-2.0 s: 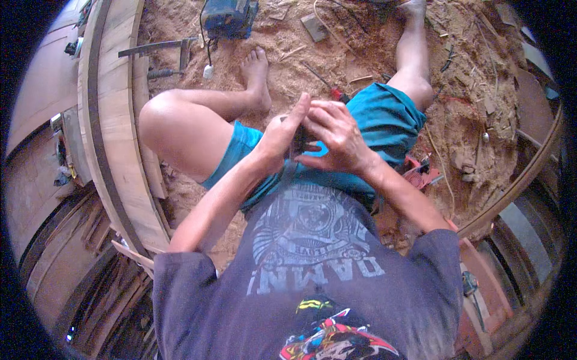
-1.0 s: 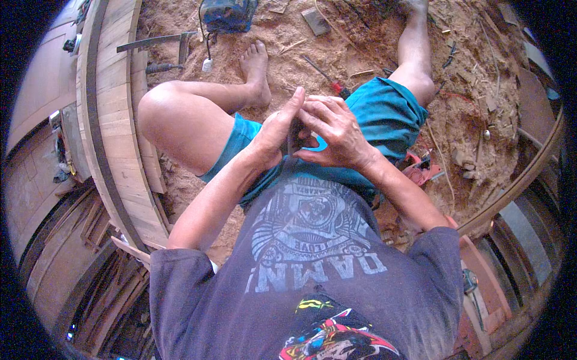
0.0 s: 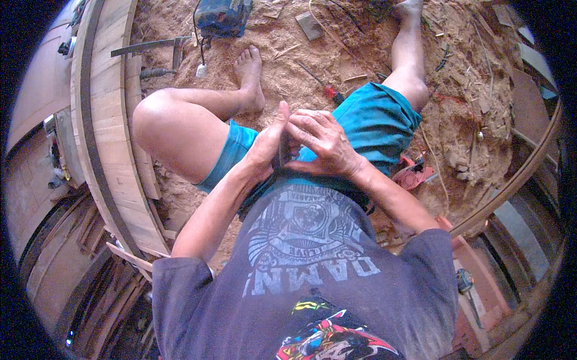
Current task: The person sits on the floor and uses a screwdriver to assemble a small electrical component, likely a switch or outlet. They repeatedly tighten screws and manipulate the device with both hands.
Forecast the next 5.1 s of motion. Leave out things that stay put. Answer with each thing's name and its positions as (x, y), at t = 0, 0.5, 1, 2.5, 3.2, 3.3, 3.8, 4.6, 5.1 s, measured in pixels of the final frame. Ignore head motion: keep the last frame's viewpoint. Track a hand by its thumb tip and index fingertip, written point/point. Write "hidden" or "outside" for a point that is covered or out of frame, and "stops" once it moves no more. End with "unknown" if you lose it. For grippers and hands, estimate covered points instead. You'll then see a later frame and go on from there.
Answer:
red and black screwdriver: (328, 90) (328, 90) (328, 90) (331, 103) (349, 79) (366, 93) (371, 137) (365, 136) (362, 134)
black rectangular base block: (281, 150) (281, 150) (287, 149) hidden (276, 134) (276, 136) stops
slotted metal plate: (286, 148) (286, 148) (291, 147) hidden (281, 131) (280, 132) stops
left hand: (281, 99)/(302, 131) (274, 104)/(296, 135) (281, 106)/(302, 132) (297, 110)/(300, 138) (267, 91)/(283, 122) (266, 91)/(282, 122) (262, 92)/(280, 122) (266, 93)/(282, 123) (270, 94)/(284, 124)
right hand: (290, 163)/(283, 124) (291, 162)/(283, 124) (292, 164)/(285, 125) (334, 110)/(336, 100) (352, 87)/(360, 77) (373, 99)/(377, 86) (385, 141)/(393, 127) (376, 146)/(385, 125) (380, 134)/(393, 115)

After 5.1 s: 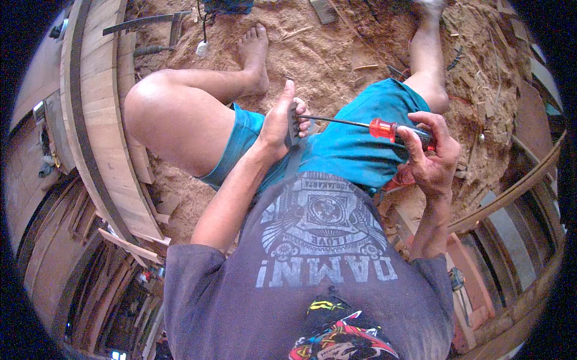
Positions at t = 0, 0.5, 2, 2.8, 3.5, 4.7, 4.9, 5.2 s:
red and black screwdriver: (379, 128) (377, 127) (381, 140) (376, 141) (372, 141) (359, 179) stops
black rectangular base block: (290, 127) (291, 129) (287, 125) (287, 123) (287, 126) (293, 141) stops
slotted metal plate: (295, 123) (295, 125) (293, 121) (292, 120) (292, 122) (298, 139) stops
left hand: (286, 80)/(298, 111) (288, 82)/(297, 113) (282, 77)/(295, 109) (282, 77)/(293, 108) (286, 79)/(293, 110) (305, 97)/(309, 129) stops
right hand: (399, 132)/(413, 115) (391, 132)/(409, 107) (392, 150)/(411, 136) (388, 152)/(406, 138) (387, 147)/(409, 117) (368, 191)/(363, 171) (364, 193)/(361, 171) (365, 195)/(364, 169)

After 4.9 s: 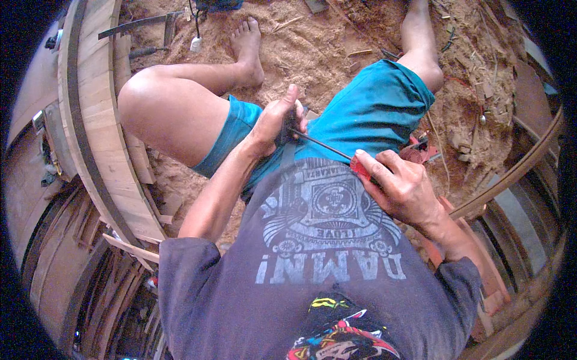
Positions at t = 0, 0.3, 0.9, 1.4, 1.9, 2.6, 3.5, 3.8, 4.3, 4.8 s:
red and black screwdriver: (356, 164) (358, 166) (368, 149) (367, 150) (364, 158) (364, 159) (363, 153) (360, 156) (359, 160) (354, 162)
left hand: (290, 84)/(300, 116) (293, 85)/(300, 116) (286, 79)/(299, 112) (293, 82)/(302, 114) (298, 88)/(303, 118) (291, 79)/(300, 109) stops
right hand: (364, 177)/(359, 154) (365, 180)/(362, 152) (375, 165)/(373, 139) (374, 162)/(370, 139) (366, 173)/(369, 147) (370, 174)/(371, 148) (368, 165)/(366, 143) (361, 168)/(364, 144) (359, 172)/(367, 149) (353, 176)/(359, 154)

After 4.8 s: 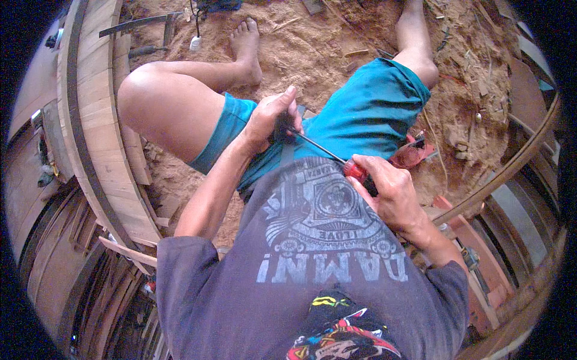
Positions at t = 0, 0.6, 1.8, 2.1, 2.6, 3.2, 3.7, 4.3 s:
red and black screwdriver: (351, 167) (375, 86) (317, 71) stops
black rectangular base block: (280, 128) (272, 106) (300, 117) (303, 105) (332, 94) (330, 88) hidden hidden
slotted metal plate: (286, 125) (277, 100) (311, 115) (337, 101) (544, 91) hidden hidden hidden
left hand: (292, 88)/(294, 114) (257, 60)/(280, 88) (289, 65)/(330, 87) (309, 72)/(331, 83) (346, 94)/(346, 93) (347, 92)/(343, 92) (335, 80)/(333, 90) (341, 79)/(330, 75)
right hand: (352, 181)/(356, 159) (372, 99)/(380, 80) (309, 145)/(301, 94) (334, 124)/(348, 72) unknown

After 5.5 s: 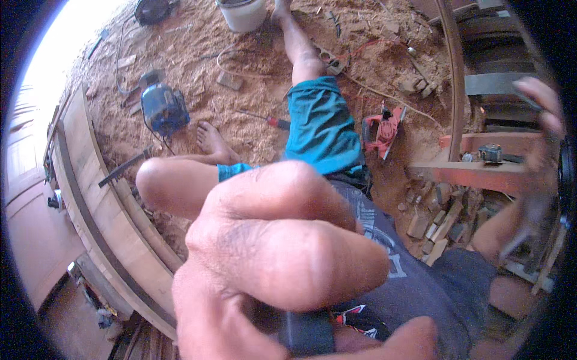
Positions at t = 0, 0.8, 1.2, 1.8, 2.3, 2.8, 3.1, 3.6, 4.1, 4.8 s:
black rectangular base block: hidden (298, 91) (295, 74) (305, 125) (304, 109) (302, 110) (301, 108) (302, 107) hidden hidden
slotted metal plate: (528, 99) (349, 108) (319, 101) hidden hidden hidden hidden hidden (326, 104) hidden
left hand: outside (303, 93)/(301, 82) (308, 73)/(306, 69) (315, 121)/(308, 110) (314, 105)/(305, 99) (315, 109)/(306, 108) (313, 100)/(306, 102) (317, 99)/(308, 105) (313, 103)/(308, 111) (311, 101)/(308, 111)

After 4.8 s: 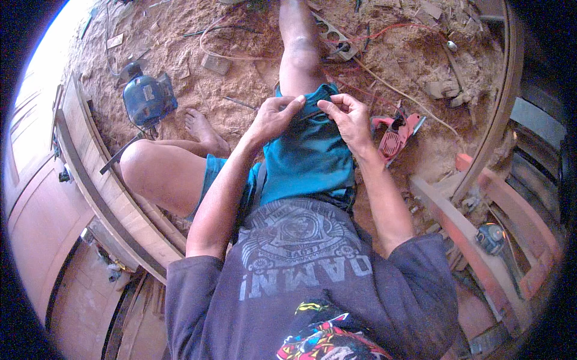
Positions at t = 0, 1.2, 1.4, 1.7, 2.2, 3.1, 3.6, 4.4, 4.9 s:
red and black screwdriver: (254, 108) (254, 108) (254, 108) (254, 108) (254, 108) (254, 108) (254, 108) (279, 114) (282, 101)
black rectangular base block: hidden hidden hidden hidden (279, 150) (264, 155) (258, 158) (244, 153) (245, 152)
slotted metal plate: hidden (340, 90) (329, 98) (312, 104) (289, 110) (266, 154) (263, 154) (246, 146) (246, 146)
left hand: (301, 101)/(300, 109) (281, 90)/(287, 100) (262, 91)/(267, 92) (280, 110)/(282, 107) (271, 114)/(281, 115) (241, 125)/(278, 127) (233, 130)/(268, 134) (228, 131)/(243, 124) (226, 130)/(244, 124)
right hand: (319, 102)/(324, 103) (351, 95)/(350, 91) (341, 101)/(340, 97) (322, 111)/(321, 105) (296, 115)/(293, 107) (277, 171)/(260, 133) (266, 132)/(265, 105) (283, 117)/(283, 111) (296, 102)/(290, 99)

